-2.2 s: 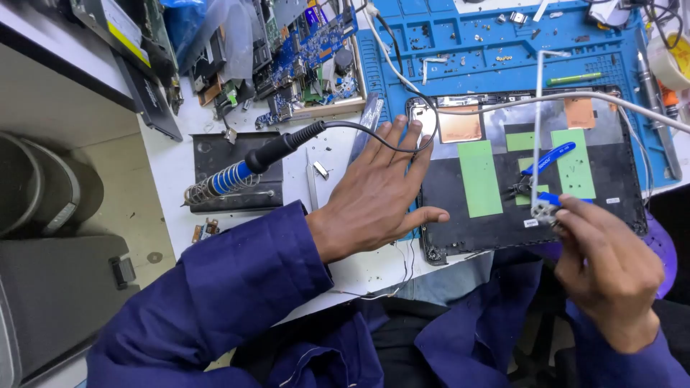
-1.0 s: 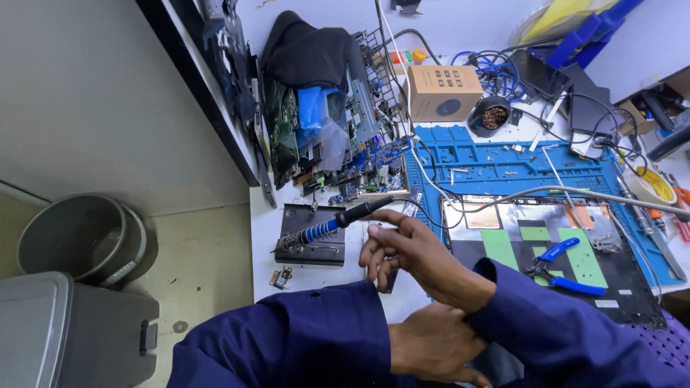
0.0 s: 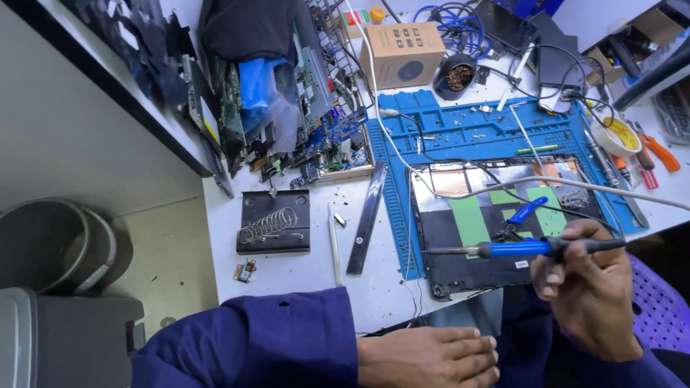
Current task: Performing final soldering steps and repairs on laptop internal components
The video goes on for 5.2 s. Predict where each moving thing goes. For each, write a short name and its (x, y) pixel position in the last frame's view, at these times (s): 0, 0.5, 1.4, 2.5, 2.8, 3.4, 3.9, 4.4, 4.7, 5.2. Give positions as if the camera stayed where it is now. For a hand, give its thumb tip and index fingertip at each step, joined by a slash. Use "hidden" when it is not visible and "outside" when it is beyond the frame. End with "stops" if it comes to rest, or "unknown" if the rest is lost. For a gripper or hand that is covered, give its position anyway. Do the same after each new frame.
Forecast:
blue soldering iron: (523, 249) (545, 260) (541, 246) (519, 278) (519, 278) (517, 279) (516, 282) (518, 286) (510, 282) (507, 281)
thin antenna wires: (409, 275) (409, 275) (409, 275) (384, 235) (395, 218) (398, 198) (394, 201) stops
left hand: (471, 385)/(497, 372) (472, 382)/(488, 368) (462, 320)/(459, 295) (424, 299)/(414, 282) (392, 267)/(418, 262) (411, 252)/(402, 253) (406, 249)/(403, 254) stops
right hand: (574, 246)/(565, 239) (571, 264)/(565, 252) (531, 244)/(531, 239) (484, 273)/(483, 269) (486, 274)/(486, 270) (482, 273)/(488, 274) (483, 278)/(489, 276) (491, 283)/(491, 278) (480, 279)/(481, 273) (476, 277)/(478, 274)

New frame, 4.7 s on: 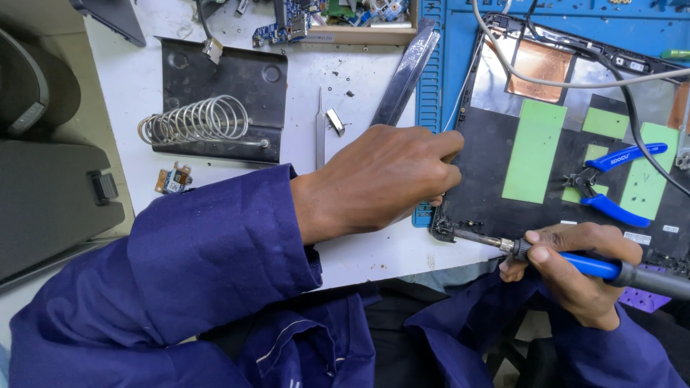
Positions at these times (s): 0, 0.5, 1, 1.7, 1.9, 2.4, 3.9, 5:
left hand: (431, 182)/(424, 190) (428, 178)/(422, 190) (424, 174)/(419, 190) (430, 178)/(419, 190) (426, 171)/(418, 191) (423, 169)/(414, 191) stops
right hand: (526, 250)/(529, 239) (524, 249)/(528, 243) (527, 251)/(526, 241) (525, 247)/(531, 237) (526, 246)/(536, 235) (525, 249)/(526, 242) (534, 242)/(544, 235) (529, 245)/(536, 237)

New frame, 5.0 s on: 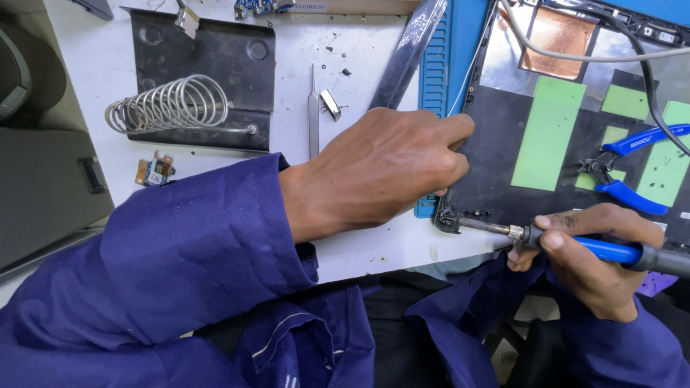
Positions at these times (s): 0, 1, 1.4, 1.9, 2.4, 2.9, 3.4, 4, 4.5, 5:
right hand: (539, 236)/(546, 227) (547, 221)/(548, 224) (548, 217)/(547, 225) (547, 222)/(545, 222) (549, 222)/(548, 220) (546, 219)/(546, 221) (543, 225)/(547, 227) (541, 233)/(545, 223) (533, 244)/(537, 221) (533, 247)/(533, 229)

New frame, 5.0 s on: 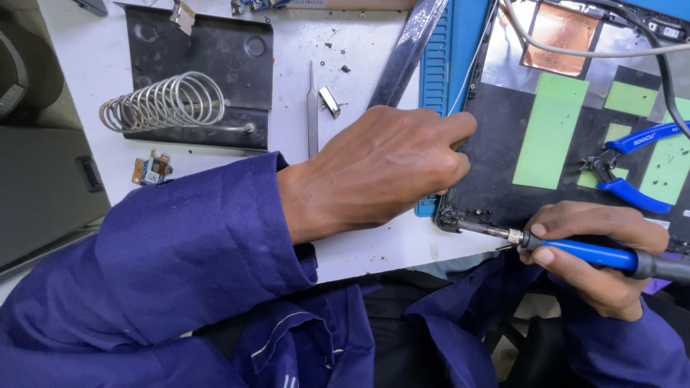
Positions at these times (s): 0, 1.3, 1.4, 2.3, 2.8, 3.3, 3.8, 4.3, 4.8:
right hand: (535, 247)/(534, 228) (536, 247)/(552, 231) (534, 250)/(547, 233) (535, 252)/(557, 239) (534, 247)/(556, 236) (536, 249)/(556, 238) (537, 256)/(558, 246) (542, 260)/(561, 245) (559, 233)/(576, 236)

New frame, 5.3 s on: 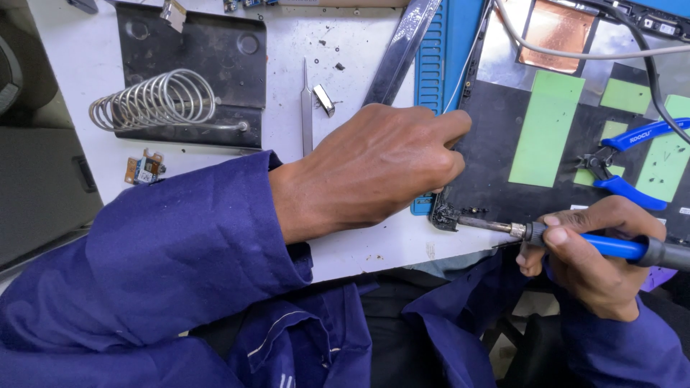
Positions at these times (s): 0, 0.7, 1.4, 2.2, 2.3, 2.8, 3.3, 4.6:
blue soldering iron: (574, 239) (576, 241) (579, 242) (577, 242) (577, 242) (578, 240) (577, 241) (571, 259)
right hand: (543, 228)/(565, 234) (542, 237)/(561, 231) (553, 234)/(573, 235) (549, 233)/(562, 234) (547, 236)/(560, 235) (551, 230)/(573, 238) (553, 234)/(571, 236) (541, 249)/(559, 243)

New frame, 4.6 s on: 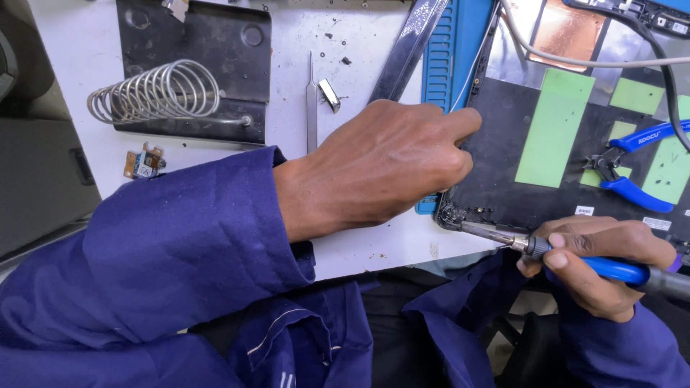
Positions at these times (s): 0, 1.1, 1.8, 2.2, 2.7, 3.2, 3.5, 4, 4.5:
blue soldering iron: (577, 261) (577, 256) (573, 261) (566, 288) (553, 308) (555, 299) (557, 302) (569, 295) (559, 295)
right hand: (546, 251)/(564, 245) (548, 239)/(560, 238) (535, 248)/(575, 243) (551, 282)/(553, 265) (521, 292)/(518, 264) (522, 278)/(526, 257) (516, 276)/(528, 271) (536, 280)/(524, 281) (525, 283)/(535, 294)

